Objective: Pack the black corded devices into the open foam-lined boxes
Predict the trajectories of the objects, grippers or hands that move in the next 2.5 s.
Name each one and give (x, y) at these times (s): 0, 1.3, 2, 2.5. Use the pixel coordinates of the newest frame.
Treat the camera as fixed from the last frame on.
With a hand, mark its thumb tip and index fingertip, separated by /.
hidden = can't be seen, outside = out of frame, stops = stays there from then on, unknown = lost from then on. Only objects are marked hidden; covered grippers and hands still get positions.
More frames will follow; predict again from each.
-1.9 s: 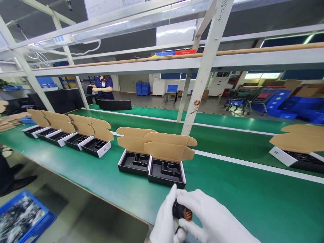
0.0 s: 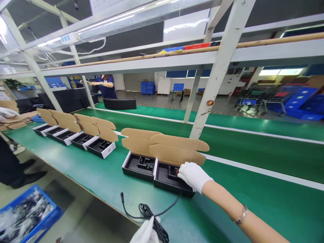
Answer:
black corded device with orange end: (175, 173) (180, 169) (177, 177) (173, 182)
left hand: (153, 210)/(158, 220) (189, 177)/(176, 176) (175, 183)/(173, 180) (173, 191)/(169, 184)
right hand: (179, 172)/(182, 178) (185, 171)/(181, 165) (185, 185)/(185, 186) (174, 191)/(177, 185)

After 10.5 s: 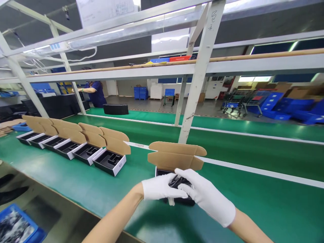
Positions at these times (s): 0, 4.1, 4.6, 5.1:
bunch of black cylinders: hidden hidden outside (76, 219)

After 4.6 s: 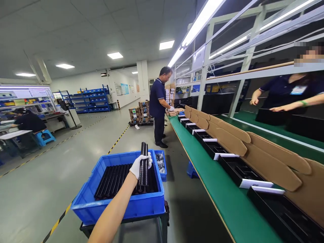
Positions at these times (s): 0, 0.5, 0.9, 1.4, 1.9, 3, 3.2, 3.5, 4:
bunch of black cylinders: (144, 165) outside outside outside outside hidden hidden outside hidden
left hand: (149, 152)/(152, 154) (283, 236)/(295, 233) outside outside outside unknown

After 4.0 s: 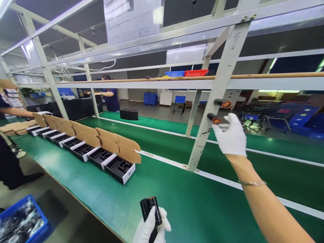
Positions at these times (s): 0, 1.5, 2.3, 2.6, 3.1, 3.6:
bunch of black cylinders: (152, 217) (152, 213) (133, 205) (126, 206) (129, 207) (135, 211)
black cylinder with orange end: hidden hidden (190, 238) (223, 161) (215, 133) (215, 133)
left hand: (154, 204)/(163, 211) (128, 170)/(135, 173) (118, 174)/(126, 178) (114, 178)/(120, 180) (119, 180)/(125, 181) (125, 180)/(130, 183)

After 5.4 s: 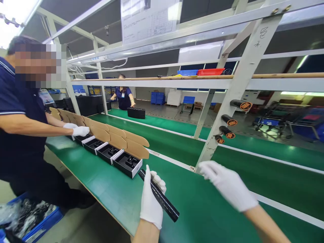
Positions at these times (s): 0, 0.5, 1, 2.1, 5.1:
bunch of black cylinders: hidden (159, 196) (145, 191) (178, 199) hidden
black cylinder with orange end: hidden (178, 218) (231, 164) (229, 136) (229, 136)
right hand: (203, 165)/(201, 169) (168, 216)/(169, 218) (230, 149)/(219, 160) (175, 203)/(173, 204) unknown

